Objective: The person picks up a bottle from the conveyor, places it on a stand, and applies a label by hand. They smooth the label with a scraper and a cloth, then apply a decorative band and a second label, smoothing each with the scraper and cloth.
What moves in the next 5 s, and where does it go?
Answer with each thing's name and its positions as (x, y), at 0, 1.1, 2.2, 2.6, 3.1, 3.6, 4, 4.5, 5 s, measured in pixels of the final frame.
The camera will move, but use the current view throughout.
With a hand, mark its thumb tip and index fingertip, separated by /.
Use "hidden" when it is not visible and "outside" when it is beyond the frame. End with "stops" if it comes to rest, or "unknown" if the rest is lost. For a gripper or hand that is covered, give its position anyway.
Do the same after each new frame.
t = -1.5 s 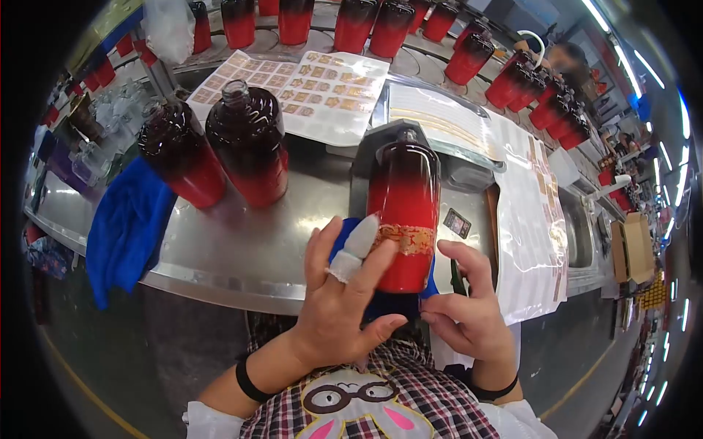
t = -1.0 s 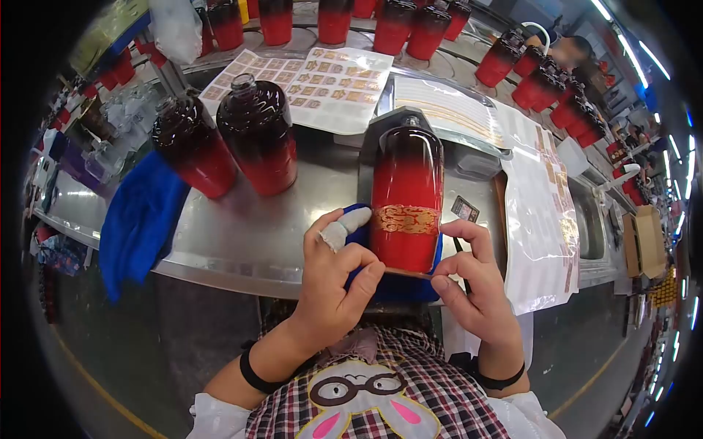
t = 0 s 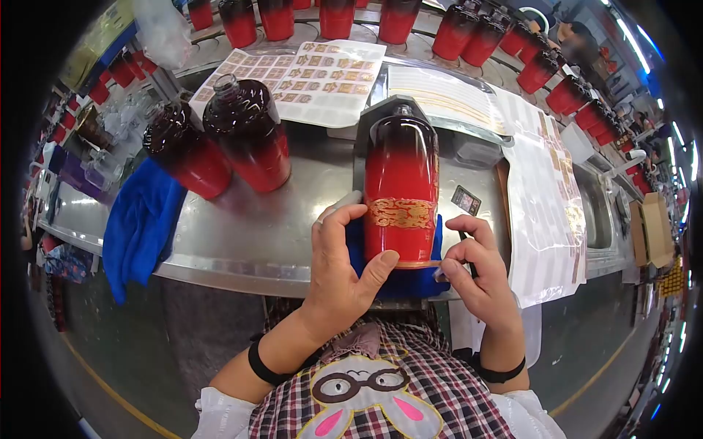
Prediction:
thin gold band strip: (415, 264) (403, 265) (399, 265) (403, 265) (405, 265) (427, 265) (438, 264) stops
dark green scraper: (468, 255) (449, 259) (449, 260) (449, 262) (449, 263) (477, 257) (480, 260) (484, 261) (486, 262)
left hand: (393, 255)/(358, 210) (387, 254)/(359, 208) (372, 291)/(376, 288) (387, 258)/(369, 225) (382, 290)/(394, 292) (382, 290)/(396, 297) (392, 277)/(408, 288) stops
right hand: (445, 266)/(448, 268) (416, 268)/(437, 263) (413, 269)/(438, 262) (414, 269)/(439, 262) (414, 270)/(438, 262) (450, 275)/(458, 268) (459, 272)/(463, 273) (463, 271)/(466, 272) (468, 271)/(465, 270)

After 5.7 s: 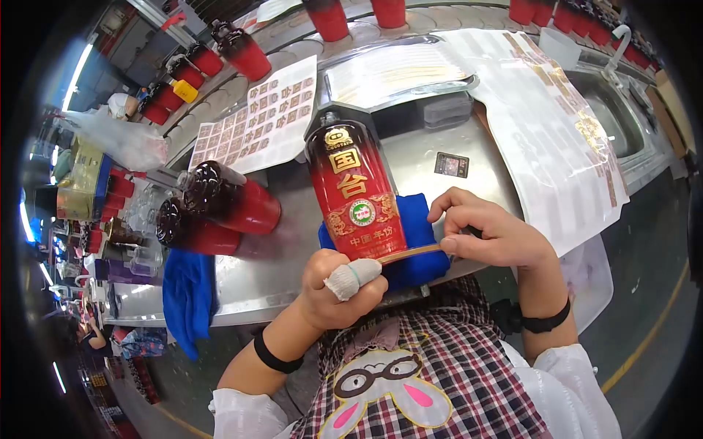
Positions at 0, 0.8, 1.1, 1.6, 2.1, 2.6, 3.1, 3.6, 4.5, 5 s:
dark green scraper: (471, 232) (474, 228) (472, 228) (468, 228) (465, 226) (468, 224) (462, 229) (459, 228) (455, 229) (448, 231)
right hand: (446, 251)/(453, 246) (451, 245)/(454, 242) (448, 245)/(451, 242) (443, 245)/(449, 242) (439, 242)/(448, 242) (442, 236)/(447, 238) (437, 247)/(449, 242) (436, 245)/(443, 241) (427, 247)/(438, 240) (422, 248)/(435, 240)

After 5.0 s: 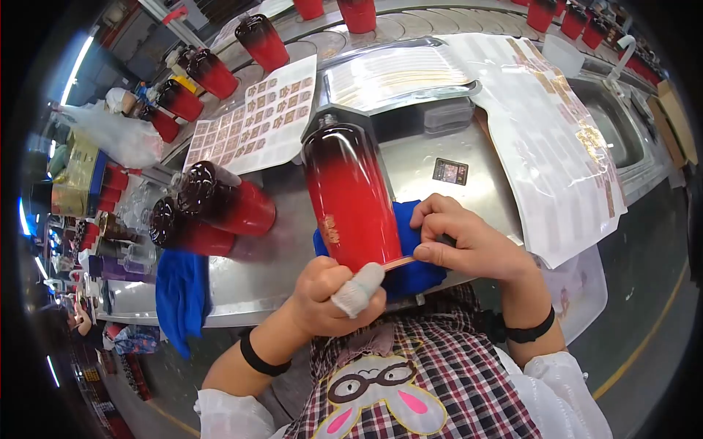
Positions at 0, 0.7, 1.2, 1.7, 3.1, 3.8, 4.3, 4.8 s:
thin gold band strip: (398, 263) (403, 260) (390, 266) (385, 268) (368, 274) (382, 269) stops
dark green scraper: (446, 240) (439, 240) (443, 242) (447, 235) hidden (414, 247) (414, 248) (411, 255)
left hand: (365, 289)/(376, 297) (376, 282)/(388, 290) (370, 269)/(343, 240) (386, 267)/(362, 213) (397, 320)/(383, 279) (384, 313)/(359, 274) (390, 315)/(371, 281) (374, 312)/(361, 284)

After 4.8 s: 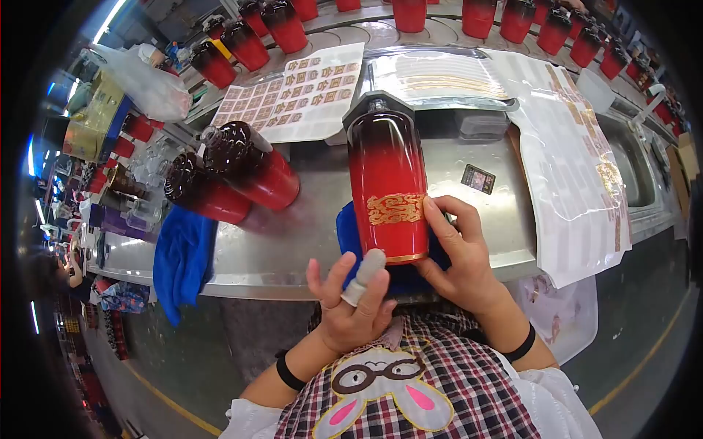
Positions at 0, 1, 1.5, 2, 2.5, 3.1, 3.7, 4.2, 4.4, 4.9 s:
thin gold band strip: (404, 259) (399, 261) (390, 261) (399, 260) (391, 260) (394, 261) (398, 262) stops
dark green scraper: (440, 249) (433, 262) (432, 263) (437, 260) (434, 263) (450, 259) (541, 185) hidden hidden hidden
left hand: (391, 301)/(385, 271) (406, 261)/(388, 210) (392, 259)/(358, 205) (406, 256)/(376, 192) (402, 263)/(358, 193) (366, 279)/(352, 243) (385, 267)/(376, 224) (288, 261)/(287, 244) (275, 255)/(277, 246) (272, 262)/(273, 251)

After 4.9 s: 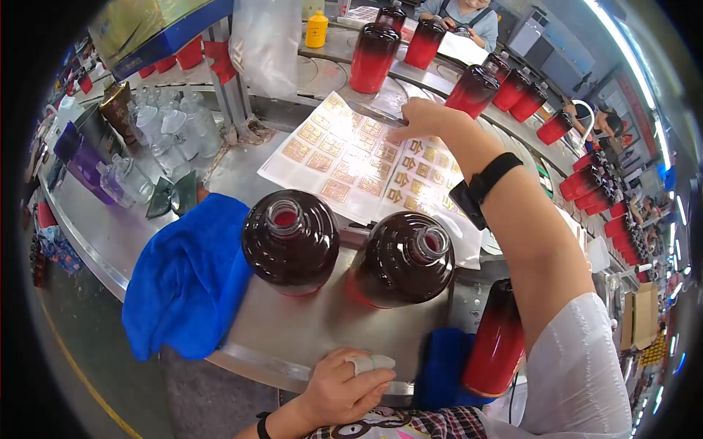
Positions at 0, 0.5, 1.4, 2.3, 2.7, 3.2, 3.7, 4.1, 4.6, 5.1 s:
square gold character label: hidden hidden (491, 216) (549, 226) (561, 252) (570, 286) (560, 354) (545, 359) (529, 347) (514, 336)
left hand: (383, 383)/(391, 374) (382, 380)/(388, 371) (440, 370)/(449, 341) (509, 339)/(496, 294) (506, 349)/(489, 301) (505, 358)/(489, 305) (482, 391)/(511, 348) (474, 389)/(506, 337) (506, 386)/(515, 322) (523, 333)/(515, 288)
right hand: (395, 138)/(405, 121) (395, 138)/(413, 129) (510, 214)/(517, 206) (556, 226)/(556, 220) (566, 251)/(566, 250) (576, 286)/(579, 284) (565, 359)/(570, 352) (552, 366)/(556, 357) (538, 341)/(542, 335) (579, 381)/(582, 372)

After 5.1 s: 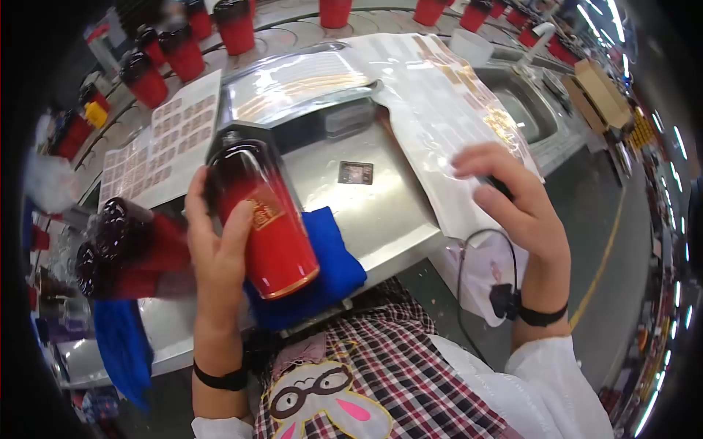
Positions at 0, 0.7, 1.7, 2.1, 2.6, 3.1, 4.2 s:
thin gold band strip: (293, 286) (280, 295) (285, 290) (281, 291) (273, 295) stops
dark green scraper: (498, 189) (299, 171) (297, 173) (332, 179) (306, 250) stops
square gold character label: (261, 209) (263, 211) (258, 200) (255, 200) (253, 198) stops
left hand: (243, 202)/(213, 168) (222, 208)/(206, 173) (233, 188)/(214, 167) (238, 196)/(214, 167) stops
right hand: (472, 196)/(465, 179) (283, 186)/(286, 143) (263, 184)/(276, 148) (314, 164)/(311, 135) (293, 221)/(299, 213) stops

